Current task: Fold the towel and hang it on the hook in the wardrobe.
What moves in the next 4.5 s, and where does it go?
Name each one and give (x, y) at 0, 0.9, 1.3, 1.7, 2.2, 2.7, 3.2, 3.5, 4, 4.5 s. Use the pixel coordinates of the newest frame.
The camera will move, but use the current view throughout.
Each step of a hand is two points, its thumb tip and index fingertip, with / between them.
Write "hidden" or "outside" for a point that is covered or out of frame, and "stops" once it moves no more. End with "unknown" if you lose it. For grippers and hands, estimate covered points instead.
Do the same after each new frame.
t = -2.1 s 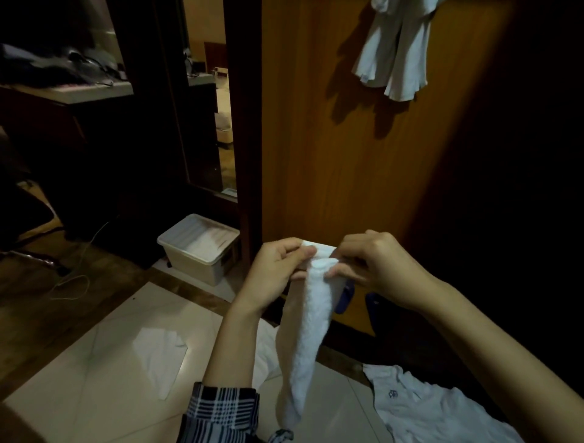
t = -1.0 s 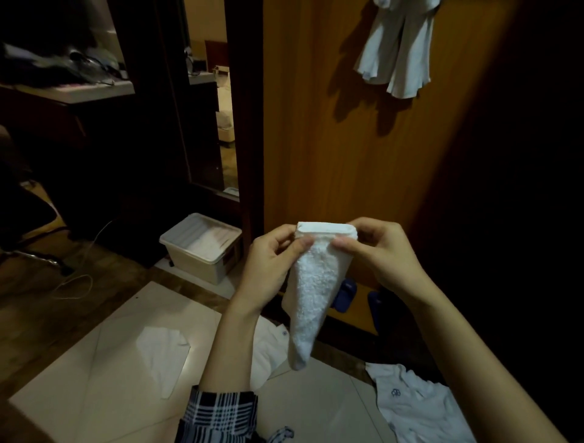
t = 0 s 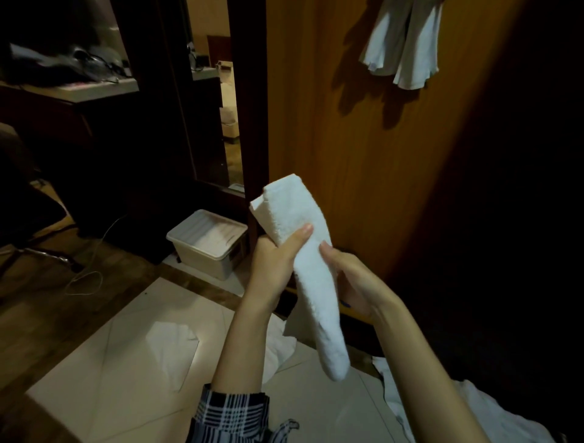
white hand towel with label: (312, 269) (263, 272) (266, 258) (276, 261) (304, 285) (293, 276) (302, 261) (301, 261) (286, 261) (288, 263)
left hand: (311, 226)/(309, 224) (219, 243)/(215, 250) (226, 237)/(223, 241) (234, 242)/(232, 247) (253, 292)/(257, 297) (248, 262)/(248, 269) (252, 243)/(252, 249) (252, 239)/(250, 244) (238, 230)/(235, 229) (286, 230)/(265, 228)
right hand: (312, 239)/(297, 250) (332, 286)/(315, 284) (323, 294)/(319, 273) (343, 288)/(334, 284) (354, 274)/(353, 298) (365, 281)/(350, 274) (374, 261)/(357, 253) (378, 272)/(371, 272) (351, 300)/(361, 276) (278, 303)/(282, 258)

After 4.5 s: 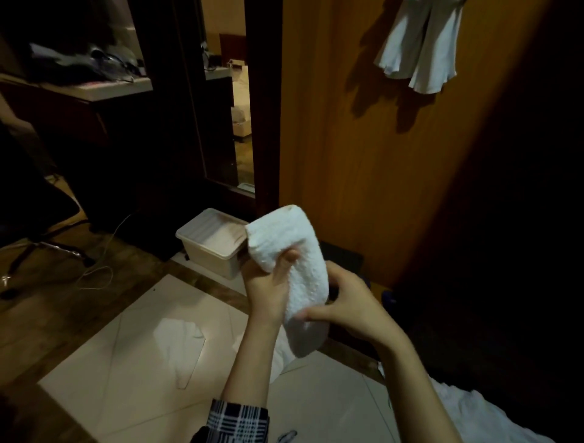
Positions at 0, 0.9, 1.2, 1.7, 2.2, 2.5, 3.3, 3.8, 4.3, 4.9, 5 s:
white hand towel with label: (303, 274) (311, 225) (353, 179) (448, 33) outside outside outside stops
left hand: (303, 243)/(280, 237) (264, 236)/(254, 217) (289, 216)/(303, 197) (378, 41)/(390, 30) outside outside outside outside outside outside outside
right hand: (292, 314)/(296, 268) (368, 236)/(376, 233) (410, 174)/(406, 173) (512, 21)/(507, 15) outside outside outside outside outside outside outside

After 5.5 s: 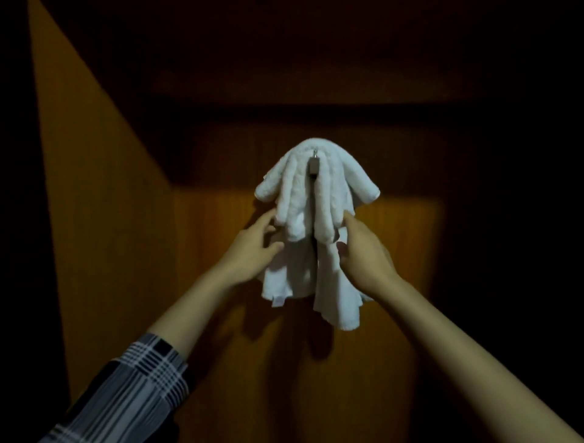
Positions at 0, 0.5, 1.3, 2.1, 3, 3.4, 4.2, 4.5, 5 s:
left hand: (284, 239)/(284, 204) outside unknown
right hand: (338, 235)/(331, 224) (260, 398)/(245, 414) unknown

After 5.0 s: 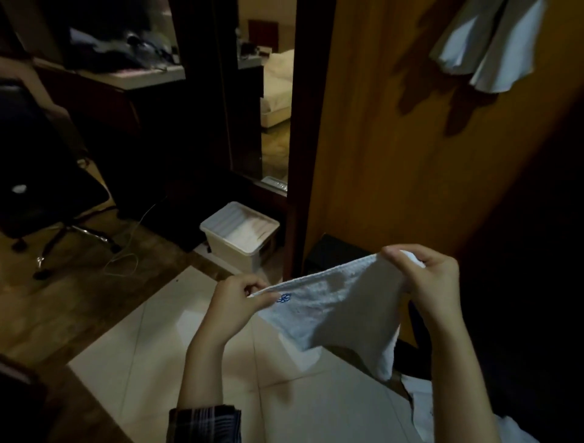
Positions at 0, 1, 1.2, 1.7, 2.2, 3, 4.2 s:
white hand towel with blue flower logo: (342, 306) (359, 302) (355, 311) (383, 350) (392, 339) (375, 331) (343, 325)
left hand: (280, 295)/(275, 297) (355, 245)/(369, 247) (360, 244)/(379, 246) (378, 247)/(417, 259) (415, 259)/(438, 269) (376, 262)/(388, 281) (340, 262)/(361, 267)
right hand: (384, 247)/(382, 250) (377, 265)/(372, 267) (372, 271)/(370, 256) (395, 266)/(394, 265) (417, 266)/(411, 264) (433, 328)/(455, 337) (402, 315)/(380, 271)

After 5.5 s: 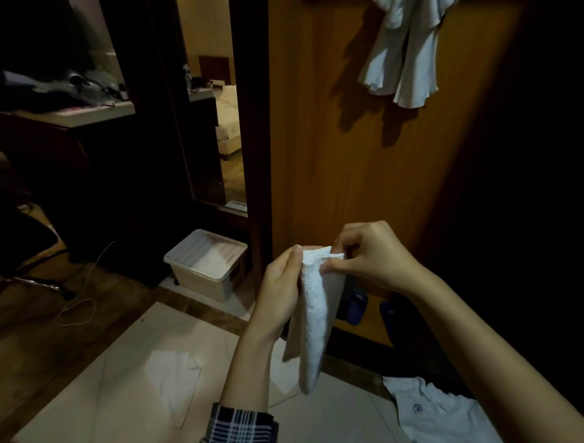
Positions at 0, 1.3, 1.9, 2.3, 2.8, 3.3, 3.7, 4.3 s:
white hand towel with blue flower logo: (316, 315) (347, 341) (341, 313) (329, 301) (290, 310) (266, 321) (289, 314) (302, 260)
left hand: (301, 245)/(327, 246) (364, 295)/(361, 267) (356, 272)/(352, 258) (331, 251)/(329, 256) (246, 244)/(244, 246) (206, 282)/(208, 289) (239, 306)/(230, 297) (229, 257)/(240, 261)
right hand: (316, 268)/(329, 261) (336, 255)/(340, 248) (339, 243)/(339, 237) (335, 287)/(318, 286) (308, 335)/(301, 336) (325, 348)/(323, 343) (359, 315)/(357, 313) (378, 241)/(375, 232)

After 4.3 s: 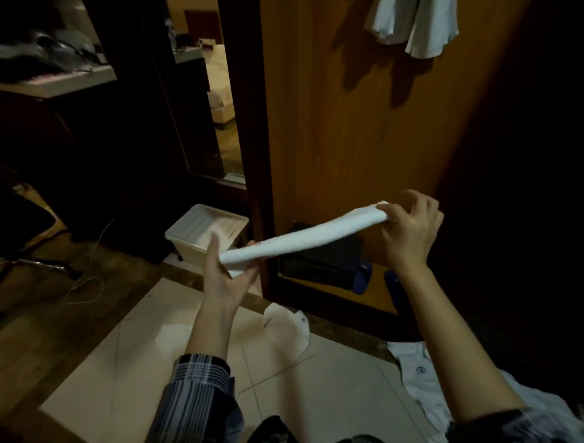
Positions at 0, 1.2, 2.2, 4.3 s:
white hand towel with blue flower logo: (306, 239) outside outside outside
left hand: (226, 240)/(237, 243) outside outside outside
right hand: (390, 215)/(387, 206) outside outside outside

